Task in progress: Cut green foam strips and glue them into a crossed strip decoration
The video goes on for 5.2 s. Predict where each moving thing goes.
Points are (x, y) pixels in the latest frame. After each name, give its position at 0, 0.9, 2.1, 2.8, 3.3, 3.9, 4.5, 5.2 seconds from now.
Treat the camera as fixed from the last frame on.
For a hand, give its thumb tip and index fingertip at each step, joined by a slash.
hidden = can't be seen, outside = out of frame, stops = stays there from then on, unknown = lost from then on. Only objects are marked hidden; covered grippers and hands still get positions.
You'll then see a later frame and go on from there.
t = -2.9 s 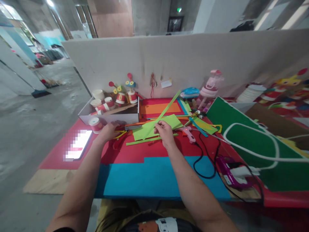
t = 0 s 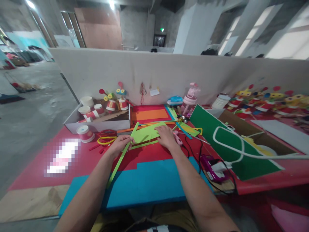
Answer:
long lime green foam strip: (124, 153) (122, 149) (121, 155) (124, 161) (124, 166) (124, 178) stops
second lime green foam strip: (145, 144) (145, 144) (145, 144) (145, 144) (145, 144) (145, 144) (153, 139) (124, 177)
lime green foam sheet: (149, 133) (155, 110) stops
long orange foam strip: hidden hidden (140, 169) (158, 169) (160, 171) (163, 174) (157, 173) (157, 173)
left hand: (134, 137)/(135, 143) (129, 133)/(131, 138) (132, 135)/(132, 140) (136, 136)/(137, 140) (138, 141)/(138, 146) (143, 143)/(142, 146) (142, 140)/(141, 142) (143, 140)/(142, 142)
right hand: (159, 136)/(155, 129) (153, 121)/(150, 117) (140, 158)/(141, 160) (141, 136)/(142, 138) (143, 138)/(144, 138) (142, 141)/(144, 142) (161, 135)/(161, 135) (145, 137)/(144, 138)

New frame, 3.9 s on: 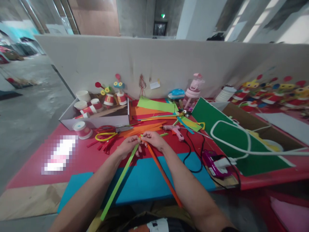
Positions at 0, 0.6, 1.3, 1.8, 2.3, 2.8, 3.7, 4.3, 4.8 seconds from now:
long lime green foam strip: (123, 175) (122, 173) (121, 174) (120, 172) (125, 170) (141, 142) (148, 119) (148, 119) (150, 117)
second lime green foam strip: (162, 135) (152, 136) (122, 176) (120, 174) (125, 173) (142, 144) hidden hidden hidden
long orange foam strip: (163, 173) (156, 172) stops
thin lime green foam strip: hidden hidden hidden hidden hidden hidden (151, 135) (151, 137) (145, 130)
left hand: (142, 139)/(141, 142) (141, 136)/(140, 138) (142, 136)/(141, 139) (142, 137)/(140, 138) (145, 141)/(140, 137) (140, 146)/(136, 145) (130, 138)/(131, 138) (130, 140)/(131, 139) (125, 135)/(127, 135)
right hand: (141, 137)/(143, 138) (162, 130)/(162, 131) (144, 133)/(143, 134) (146, 134)/(143, 133) (143, 137)/(144, 135) (161, 126)/(162, 127) (180, 123)/(179, 126) stops

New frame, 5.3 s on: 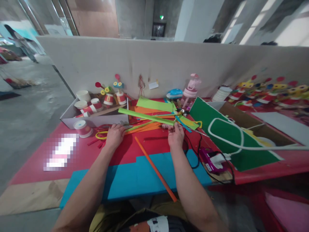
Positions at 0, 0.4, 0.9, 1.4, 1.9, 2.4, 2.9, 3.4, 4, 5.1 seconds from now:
long lime green foam strip: (146, 117) (146, 122) (145, 122) (139, 153) (142, 145) (143, 141) (137, 142) (138, 145) (138, 143) (139, 142)
left hand: (124, 131)/(126, 131) (126, 142)/(132, 141) (138, 125)/(137, 125) (125, 146)/(125, 144) (134, 151)/(132, 149) (136, 146)/(134, 145) (131, 145)/(133, 144) (126, 133)/(125, 134) (130, 123)/(131, 125) (135, 135)/(133, 131)
right hand: (176, 121)/(176, 124) (176, 120)/(178, 123) (186, 119)/(188, 122) (163, 135)/(166, 137) (163, 134)/(166, 136) (149, 133)/(151, 134) (145, 139)/(144, 137) (139, 146)/(138, 147) (139, 144)/(138, 144) (141, 143)/(137, 144)

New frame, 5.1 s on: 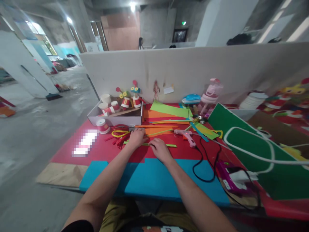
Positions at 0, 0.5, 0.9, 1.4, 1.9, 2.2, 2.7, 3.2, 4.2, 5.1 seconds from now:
thin lime green foam strip: (152, 135) (142, 128) (144, 129) stops
short red foam strip: hidden hidden hidden hidden (140, 143) (147, 143) (146, 144) (145, 148) (146, 152) (155, 149)
left hand: (146, 136)/(145, 133) (137, 130)/(138, 131) (109, 137)/(110, 132) (105, 143)/(105, 142) (130, 151)/(132, 152) (139, 153)/(141, 156) (139, 153)/(140, 155) (142, 153)/(142, 152) (132, 149)/(132, 151) (143, 152)/(142, 156)

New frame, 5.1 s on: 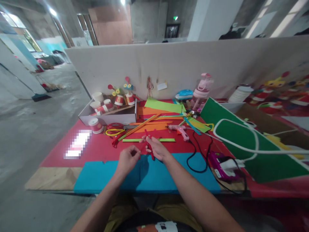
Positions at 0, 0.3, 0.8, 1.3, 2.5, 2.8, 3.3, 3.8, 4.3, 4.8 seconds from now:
long lime green foam strip: (149, 140) (148, 141) (135, 115) (145, 133) (141, 134) (141, 134) (138, 146) (141, 145) stops
short red foam strip: (150, 146) (158, 139) (141, 143) stops
left hand: (138, 149)/(137, 153) (139, 141)/(140, 141) (132, 125)/(130, 126) (140, 129)/(140, 132) (142, 133)/(140, 131) (142, 133)/(140, 132) (137, 130)/(140, 130) stops
right hand: (146, 136)/(145, 139) (153, 132)/(151, 133) (138, 135)/(140, 131) (144, 128)/(143, 132) (140, 134)/(139, 137) (139, 134)/(139, 137) (138, 136)/(137, 139) (137, 136)/(137, 141) (137, 136)/(136, 140) (142, 132)/(137, 138)

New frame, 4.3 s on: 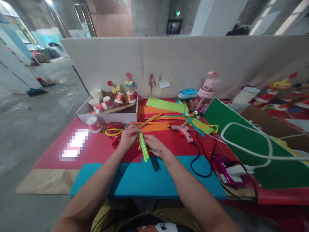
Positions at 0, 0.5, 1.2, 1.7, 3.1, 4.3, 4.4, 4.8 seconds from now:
long lime green foam strip: (144, 147) (145, 146) (148, 143) (136, 133) (138, 129) (135, 126) stops
left hand: (139, 131)/(143, 132) (140, 131)/(143, 132) (141, 130)/(143, 130) (132, 123)/(131, 124) (142, 130)/(139, 133) (133, 125)/(133, 126) (131, 124)/(131, 125) (123, 120)/(126, 123)
right hand: (139, 137)/(137, 141) (144, 132)/(138, 139) (141, 134)/(141, 135) (141, 136)/(138, 140) (142, 132)/(139, 134) stops

